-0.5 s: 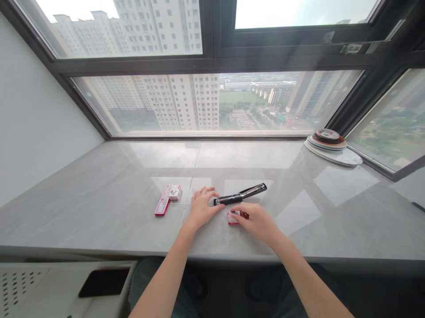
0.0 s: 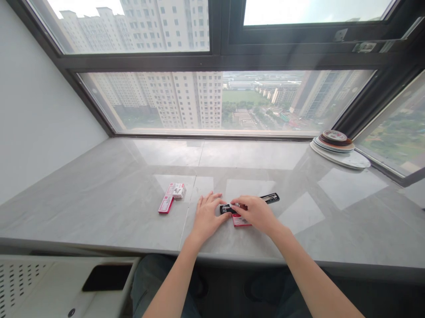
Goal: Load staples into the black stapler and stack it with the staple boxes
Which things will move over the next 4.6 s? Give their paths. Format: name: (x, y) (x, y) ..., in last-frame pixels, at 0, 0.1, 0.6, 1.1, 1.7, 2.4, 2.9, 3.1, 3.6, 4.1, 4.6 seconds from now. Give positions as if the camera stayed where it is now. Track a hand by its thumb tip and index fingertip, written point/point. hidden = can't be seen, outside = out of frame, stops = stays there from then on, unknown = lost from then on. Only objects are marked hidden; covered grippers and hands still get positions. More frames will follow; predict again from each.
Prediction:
black stapler: (248, 203) (248, 204) (248, 205) (235, 205) (248, 196) (239, 207) stops
pink staple box: (242, 220) (242, 220) (242, 220) (242, 220) (238, 219) (232, 216) (235, 215) (236, 218) stops
pink staple box: (165, 204) (165, 204) (165, 204) (165, 204) (165, 204) (165, 204) (165, 204) (172, 208) (191, 219) (231, 218) (230, 218)
left hand: (229, 213)/(228, 206) (229, 213)/(227, 207) (229, 213)/(227, 207) (229, 213)/(227, 206) (233, 230)/(255, 231) (238, 232)/(235, 211) (238, 226)/(233, 205) (190, 199)/(185, 198) (193, 228)/(193, 210) (235, 231)/(239, 212) (175, 190)/(178, 179)
right hand: (234, 206)/(232, 205) (236, 207)/(233, 205) (255, 208)/(253, 215) (238, 207)/(242, 202) (247, 196)/(250, 196) (241, 209)/(238, 209) (241, 210)/(240, 204) stops

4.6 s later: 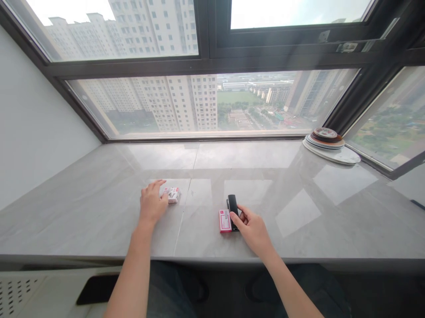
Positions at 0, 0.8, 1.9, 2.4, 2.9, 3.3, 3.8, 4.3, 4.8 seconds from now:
black stapler: (233, 211) (233, 212) (233, 213) (276, 200) (291, 199) (303, 199) stops
pink staple box: (225, 231) hidden (226, 232) (272, 216) (286, 214) (295, 213) stops
pink staple box: (224, 221) hidden (226, 228) (271, 212) (285, 210) (295, 209) stops
pink staple box: (163, 193) (225, 219) (226, 220) (270, 207) (285, 205) (297, 204) stops
small white printed box: (173, 194) (173, 194) (223, 200) (262, 189) (275, 190) (286, 190) stops
left hand: (169, 195)/(171, 184) (230, 232)/(230, 210) (222, 202)/(223, 196) (265, 192)/(257, 185) unknown
right hand: (234, 213)/(235, 208) (234, 214)/(234, 208) (229, 234)/(230, 211) (268, 219)/(267, 212) unknown

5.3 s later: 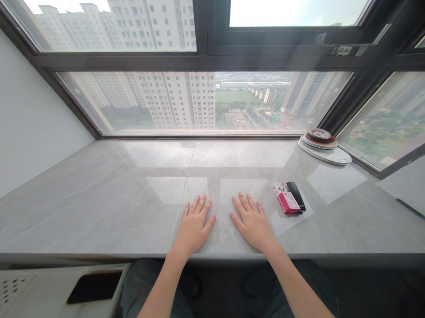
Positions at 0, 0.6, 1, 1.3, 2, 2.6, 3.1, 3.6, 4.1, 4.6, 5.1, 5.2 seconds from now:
black stapler: (297, 197) (297, 197) (297, 197) (297, 197) (294, 196) (222, 199) (248, 207) (248, 207) (247, 208) (231, 206) (234, 204) (236, 204)
pink staple box: (289, 210) (289, 210) (289, 210) (289, 210) (289, 210) (289, 210) (289, 210) (289, 210) (205, 204) (227, 222) stops
pink staple box: (289, 207) (289, 207) (289, 207) (289, 207) (289, 207) (240, 202) (197, 199) (188, 196) stops
pink staple box: (290, 201) (290, 201) (290, 201) (290, 201) (290, 201) (211, 202) (194, 196) (177, 204) (173, 213) stops
small white printed box: (281, 188) (281, 188) (281, 188) (281, 188) (281, 188) (211, 189) (205, 185) stops

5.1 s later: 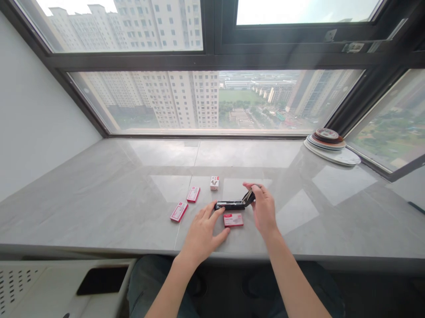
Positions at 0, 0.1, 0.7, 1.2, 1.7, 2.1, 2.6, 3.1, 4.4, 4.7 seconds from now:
black stapler: (239, 203) (242, 203) (245, 204) (244, 202) (244, 201) (243, 202) (243, 202) (243, 202) (227, 202) (227, 201)
pink staple box: (233, 219) (233, 219) (231, 220) (231, 219) (229, 220) (227, 220) (220, 221) (229, 219) (195, 217) (189, 215)
left hand: (226, 229)/(226, 210) (225, 229)/(226, 211) (225, 228)/(225, 218) (221, 227)/(224, 209) (220, 228)/(223, 211) (220, 228)/(223, 209) (219, 227)/(222, 211) (217, 218)/(217, 225) (201, 219)/(194, 215) (194, 215)/(187, 195)
right hand: (252, 189)/(246, 188) (269, 192)/(261, 193) (237, 217)/(244, 229) (231, 204)/(230, 207) (229, 201)/(229, 204) (224, 203)/(225, 204) (221, 219)/(222, 224) (242, 218)/(244, 227) (229, 204)/(231, 201) (230, 204)/(230, 200)

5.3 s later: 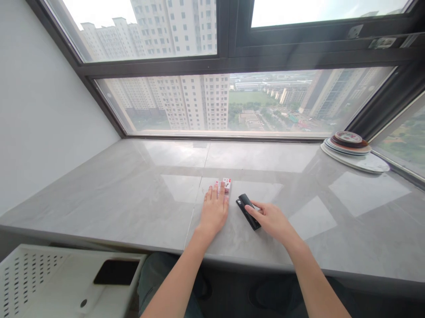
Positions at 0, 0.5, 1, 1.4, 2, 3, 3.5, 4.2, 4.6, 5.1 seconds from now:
black stapler: (248, 211) (223, 208) (189, 200) stops
pink staple box: (204, 195) (205, 194) (195, 193) (187, 193) (177, 192) stops
small white printed box: (226, 185) (215, 196) (182, 192) stops
left hand: (227, 200)/(225, 184) (217, 211)/(218, 198) (182, 204)/(185, 193) (179, 202)/(185, 192) (216, 220)/(222, 210) (237, 225)/(236, 207) stops
right hand: (248, 208)/(247, 210) (223, 209)/(220, 206) (182, 216)/(189, 198) (181, 216)/(189, 198) (252, 220)/(250, 203) unknown

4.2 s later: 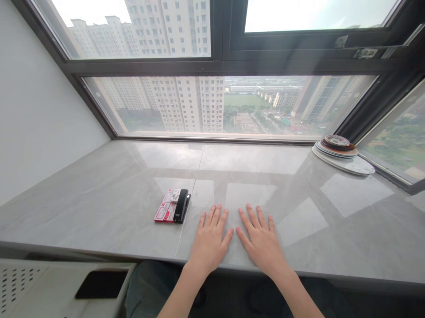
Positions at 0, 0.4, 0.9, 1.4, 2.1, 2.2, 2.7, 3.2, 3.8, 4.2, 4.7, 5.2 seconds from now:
black stapler: (181, 206) (181, 206) (181, 206) (181, 206) (181, 206) (181, 206) (181, 206) (181, 205) (233, 207) (240, 204) stops
pink staple box: (170, 213) (170, 213) (170, 213) (170, 213) (170, 213) (170, 213) (170, 213) (170, 213) (170, 213) (170, 213) (173, 211) (234, 230)
left hand: (230, 229)/(230, 210) (231, 229)/(230, 210) (231, 228)/(231, 209) (231, 228)/(232, 209) (230, 228)/(232, 209) (230, 228)/(231, 209) (230, 230)/(230, 211) (225, 234)/(229, 216) (232, 232)/(236, 216) (224, 223)/(224, 207) (184, 222)/(177, 208) (233, 237)/(235, 216)

